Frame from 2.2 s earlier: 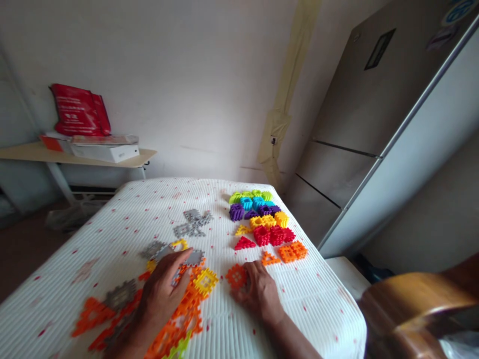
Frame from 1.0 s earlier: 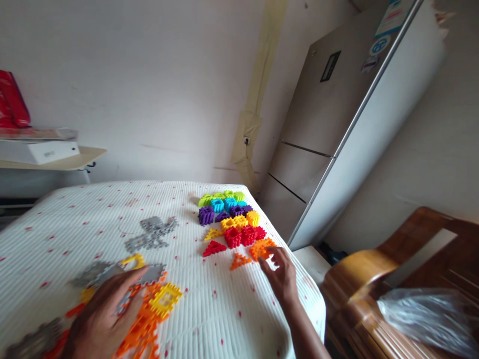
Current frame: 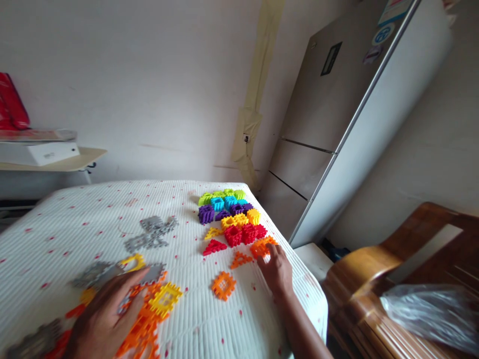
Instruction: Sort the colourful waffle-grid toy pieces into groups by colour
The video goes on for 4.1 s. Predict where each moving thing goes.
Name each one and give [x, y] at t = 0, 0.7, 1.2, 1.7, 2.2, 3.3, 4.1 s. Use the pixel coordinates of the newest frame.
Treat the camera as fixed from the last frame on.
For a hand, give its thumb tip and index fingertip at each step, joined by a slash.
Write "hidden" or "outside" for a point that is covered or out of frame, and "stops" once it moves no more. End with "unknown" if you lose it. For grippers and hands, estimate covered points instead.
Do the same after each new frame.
orange square waffle piece: [223, 285] [223, 285] [223, 285] [223, 286] [257, 250] stops
pile of orange and grey waffle pieces: [141, 327] [141, 327] [141, 327] [141, 327] [141, 327] [141, 327] [104, 319]
solid grey square waffle piece: hidden hidden hidden hidden hidden [143, 277] [147, 253]
grey window waffle piece: hidden hidden hidden hidden hidden [102, 311] [115, 280]
left hand: [138, 289]/[146, 273] [138, 288]/[148, 272] [140, 289]/[148, 275] [137, 290]/[146, 273] [139, 290]/[148, 274] [11, 316]/[24, 301] outside/[91, 296]
right hand: [264, 254]/[267, 246] [277, 248]/[275, 241] [274, 246]/[275, 238] [225, 296]/[227, 284] [258, 257]/[258, 250] [187, 312]/[183, 300] [121, 343]/[121, 288]

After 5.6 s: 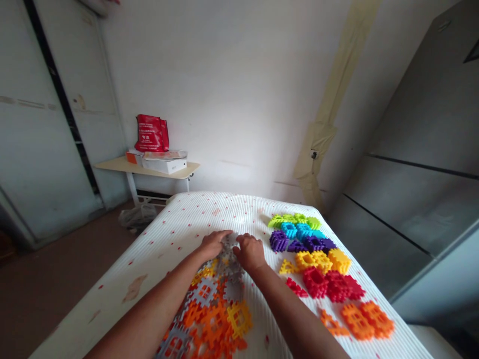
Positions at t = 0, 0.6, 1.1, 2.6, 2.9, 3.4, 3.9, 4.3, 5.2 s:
solid grey square waffle piece: [234, 242] [241, 230] [245, 232] [248, 233] [248, 233] [248, 233] hidden hidden hidden
solid grey square waffle piece: hidden hidden hidden [210, 284] [209, 283] [246, 230] [244, 231] [242, 232] [248, 232]
solid grey square waffle piece: [234, 290] [234, 290] [234, 290] [234, 290] [234, 290] [234, 290] [234, 290] [234, 290] [220, 314]
left hand: [231, 241]/[231, 234] [230, 246]/[231, 238] [205, 251]/[220, 242] [204, 284]/[201, 284] [202, 281]/[198, 282] [194, 278]/[194, 277] [193, 278]/[193, 277] [195, 279]/[195, 277] [207, 305]/[220, 295]
right hand: [233, 251]/[236, 245] [241, 234]/[246, 229] [249, 235]/[249, 231] [214, 287]/[217, 265] [202, 296]/[210, 270] [247, 233]/[253, 229] [244, 234]/[251, 228] [241, 236]/[248, 227] [232, 322]/[226, 321]

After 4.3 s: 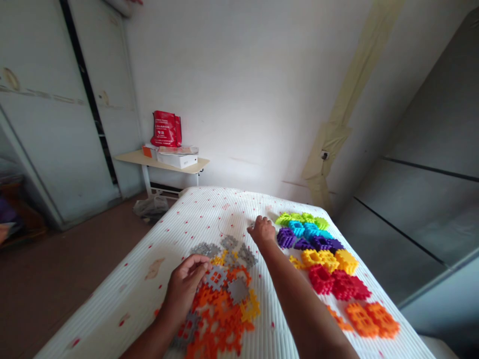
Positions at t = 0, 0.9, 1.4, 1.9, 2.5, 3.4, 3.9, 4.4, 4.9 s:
solid grey square waffle piece: [238, 289] [233, 293] [235, 287] [226, 275] [257, 221] [253, 224] stops
left hand: [209, 263]/[208, 263] [219, 287]/[231, 280] [226, 286]/[231, 272] [219, 269]/[218, 256] [212, 262]/[210, 252] [205, 261]/[206, 251] [212, 289]/[221, 283] [213, 277]/[220, 275] [209, 286]/[217, 288]
right hand: [250, 230]/[257, 222] [242, 304]/[236, 303] [237, 270]/[240, 286] [225, 291]/[228, 268] [256, 226]/[262, 222] [254, 229]/[258, 224] [252, 237]/[253, 228] [232, 253]/[223, 249] [215, 251]/[210, 251]

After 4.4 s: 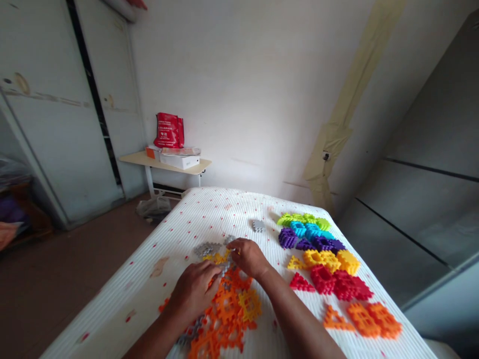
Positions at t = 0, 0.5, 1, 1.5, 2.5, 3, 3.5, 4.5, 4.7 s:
grey square waffle piece: [215, 249] [215, 249] [217, 249] [231, 239] [261, 249] [261, 221] [258, 223] stops
left hand: [216, 276]/[223, 275] [212, 285]/[220, 287] [214, 283]/[219, 288] [214, 287]/[224, 279] [211, 289]/[229, 270] [214, 285]/[228, 268] [217, 285]/[226, 268] stops
right hand: [234, 253]/[225, 249] [217, 251]/[212, 251] [215, 253]/[217, 244] [232, 240]/[229, 238] [267, 257]/[263, 245] [264, 229]/[261, 220] [258, 226]/[258, 222] [259, 232]/[256, 224] [259, 231]/[257, 223]

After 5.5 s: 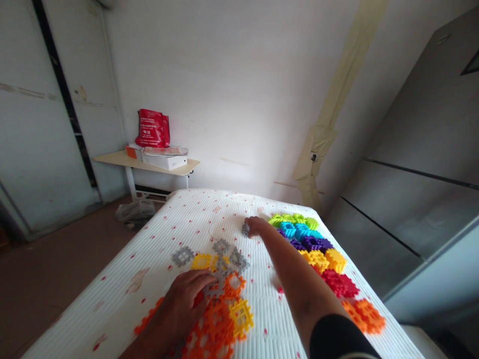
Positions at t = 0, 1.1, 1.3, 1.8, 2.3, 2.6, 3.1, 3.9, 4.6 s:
grey window waffle piece: [215, 287] [224, 267] [225, 263] [246, 246] [246, 244] [246, 244] [246, 244] hidden hidden
grey square frame waffle piece: [222, 247] [222, 247] [222, 247] [222, 247] [222, 247] [222, 247] [222, 247] [243, 240] [245, 243]
left hand: [204, 295]/[215, 279] [202, 287]/[207, 267] [203, 285]/[206, 257] [201, 280]/[204, 256] [180, 271]/[187, 256] [176, 268]/[181, 257] [175, 274]/[182, 265] [169, 273]/[177, 273] [168, 273]/[176, 261]

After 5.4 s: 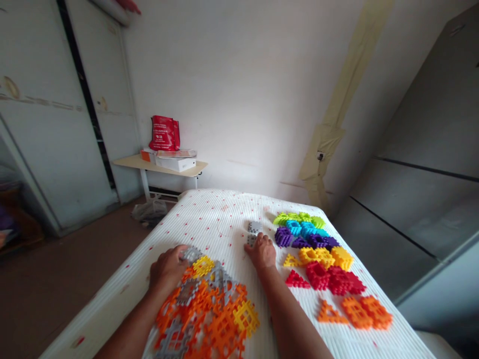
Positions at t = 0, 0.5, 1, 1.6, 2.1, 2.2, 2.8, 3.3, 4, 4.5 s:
grey square frame waffle piece: [192, 254] [187, 257] [214, 263] [254, 237] stops
grey triangle waffle piece: [218, 273] [218, 273] [218, 273] [218, 273] [218, 273] [218, 273] [218, 273] [218, 272] [248, 255] [247, 260]
left hand: [183, 259]/[186, 250] [187, 258]/[188, 257] [200, 267]/[208, 268] [199, 260]/[204, 253] [198, 261]/[203, 255] [198, 261]/[203, 255] [203, 270]/[209, 269] [205, 271]/[209, 276] stops
right hand: [250, 244]/[258, 239] [229, 245]/[229, 247] [211, 275]/[215, 262] [255, 243]/[260, 240] [252, 243]/[258, 240] [252, 243]/[258, 240] [245, 245]/[248, 239] [223, 271]/[222, 263] [251, 254]/[243, 254] [253, 260]/[246, 253]

